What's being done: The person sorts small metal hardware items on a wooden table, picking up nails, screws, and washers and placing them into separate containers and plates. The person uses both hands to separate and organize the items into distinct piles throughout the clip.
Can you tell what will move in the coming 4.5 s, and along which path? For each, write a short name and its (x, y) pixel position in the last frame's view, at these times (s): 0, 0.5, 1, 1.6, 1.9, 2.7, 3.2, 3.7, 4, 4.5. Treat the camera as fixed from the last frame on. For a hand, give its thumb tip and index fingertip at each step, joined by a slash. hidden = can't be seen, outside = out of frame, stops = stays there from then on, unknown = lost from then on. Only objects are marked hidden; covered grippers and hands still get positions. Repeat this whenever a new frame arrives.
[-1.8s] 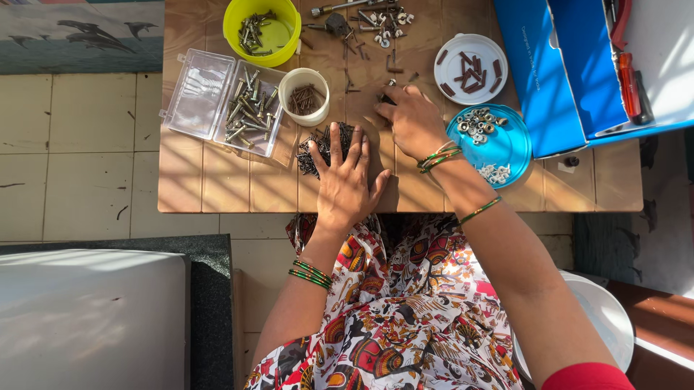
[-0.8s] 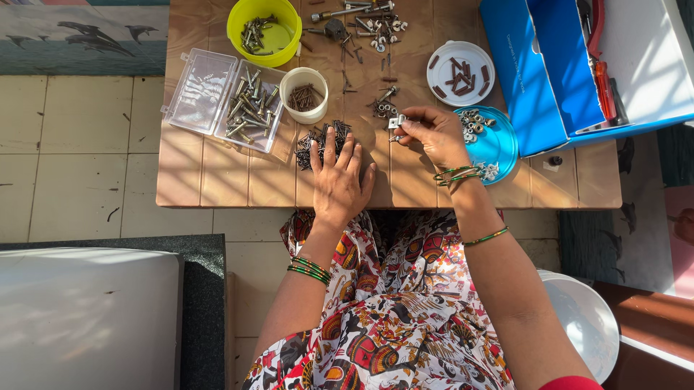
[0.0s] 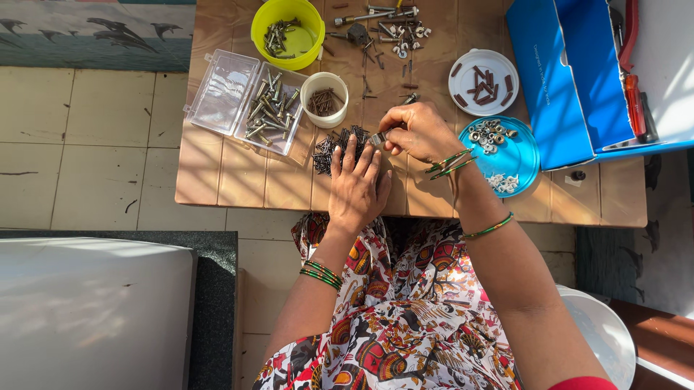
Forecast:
small square metal bracket: (375, 140) (356, 39) hidden hidden hidden hidden hidden hidden hidden hidden
long silver screw: hidden hidden hidden (418, 137) (415, 141) (424, 135) (415, 134) (323, 114) hidden hidden
right hand: (391, 137)/(380, 134) (375, 38)/(361, 28) (427, 126)/(419, 113) (415, 154)/(420, 151) (407, 151)/(417, 153) (421, 153)/(425, 150) (415, 156)/(415, 152) (344, 136)/(341, 120) (385, 137)/(378, 126) (423, 170)/(418, 157)

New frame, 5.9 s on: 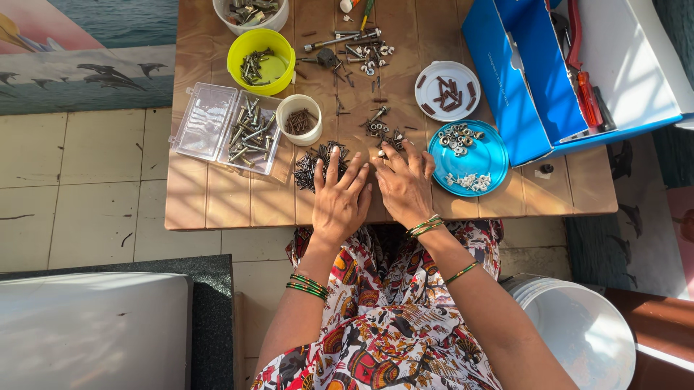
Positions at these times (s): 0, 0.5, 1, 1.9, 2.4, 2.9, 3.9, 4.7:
small white washer: (382, 154) (379, 157) (378, 157) (401, 162) (422, 168) hidden hidden hidden
right hand: (380, 176)/(375, 162) (378, 178)/(375, 164) (379, 179)/(376, 160) (400, 162)/(399, 155) (425, 167)/(424, 160) (429, 192)/(423, 183) (379, 178)/(380, 177) (402, 157)/(397, 152)

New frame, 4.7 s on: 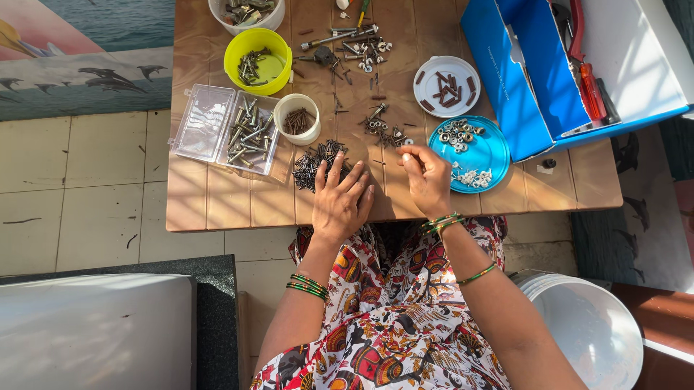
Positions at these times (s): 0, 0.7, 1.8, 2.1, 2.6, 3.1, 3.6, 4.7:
small white washer: hidden hidden hidden (391, 158) (386, 163) (385, 164) (449, 174) hidden
right hand: (404, 155)/(399, 150) (386, 194)/(374, 177) (404, 165)/(401, 149) (398, 167)/(391, 156) (392, 168)/(389, 161) (389, 168)/(390, 163) (448, 173)/(450, 167) (383, 164)/(387, 158)

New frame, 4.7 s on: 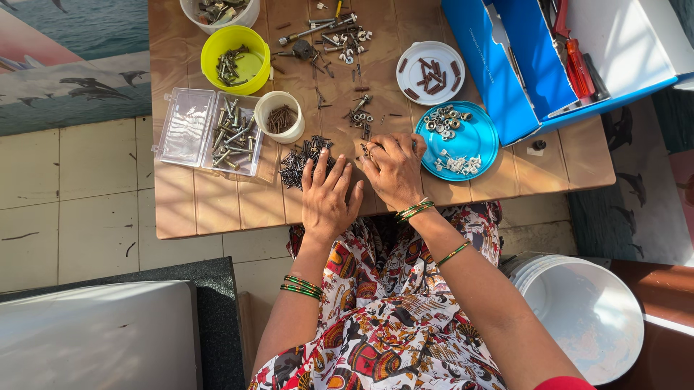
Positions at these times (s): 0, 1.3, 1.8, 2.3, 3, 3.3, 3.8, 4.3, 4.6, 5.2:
right hand: (365, 157)/(369, 152) (354, 130)/(346, 123) (378, 159)/(375, 153) (367, 156)/(368, 153) (375, 130)/(371, 136) (366, 139)/(360, 137) (333, 120)/(325, 116) (366, 136)/(360, 128) (381, 171)/(374, 162) (374, 169)/(367, 155)

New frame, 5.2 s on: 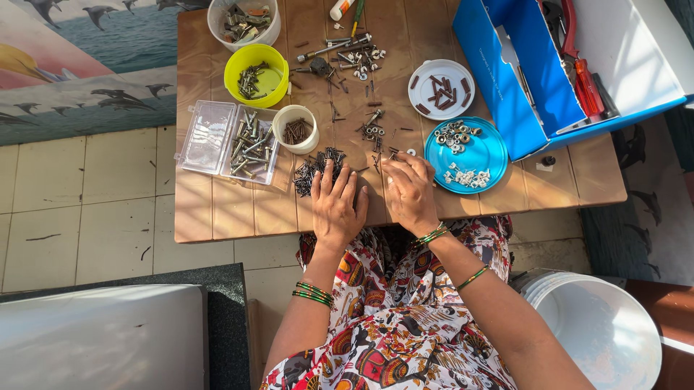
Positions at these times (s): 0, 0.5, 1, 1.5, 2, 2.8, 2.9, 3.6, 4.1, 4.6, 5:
rusty nail: hidden hidden hidden hidden hidden hidden hidden (393, 164) (377, 176) hidden hidden
left hand: (363, 190)/(354, 172) (363, 190)/(351, 169) (383, 205)/(377, 175) (380, 197)/(363, 169) (380, 203)/(368, 174) (379, 200)/(366, 177) stops
right hand: (386, 179)/(380, 166) (382, 185)/(374, 165) (400, 174)/(405, 149) (399, 176)/(403, 151) (394, 178)/(393, 160) (402, 162)/(405, 150) (394, 163)/(400, 151) (393, 164)/(398, 164) (382, 167)/(378, 167) (377, 169)/(369, 167) (347, 118)/(340, 109)

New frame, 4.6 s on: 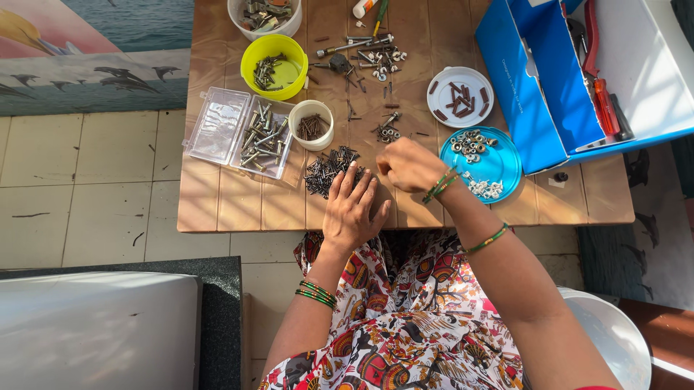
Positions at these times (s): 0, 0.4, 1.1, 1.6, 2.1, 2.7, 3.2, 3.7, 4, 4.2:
small dark nail: hidden hidden (391, 161) (391, 161) (391, 161) (391, 161) (391, 161) (380, 175) hidden hidden
right hand: (389, 171)/(381, 168) (367, 117)/(361, 108) (405, 177)/(408, 171) (403, 172)/(411, 177) (406, 174)/(407, 171) (358, 138)/(355, 130) (401, 182)/(397, 170) (390, 192)/(385, 176) (397, 188)/(391, 174) (392, 195)/(383, 175)

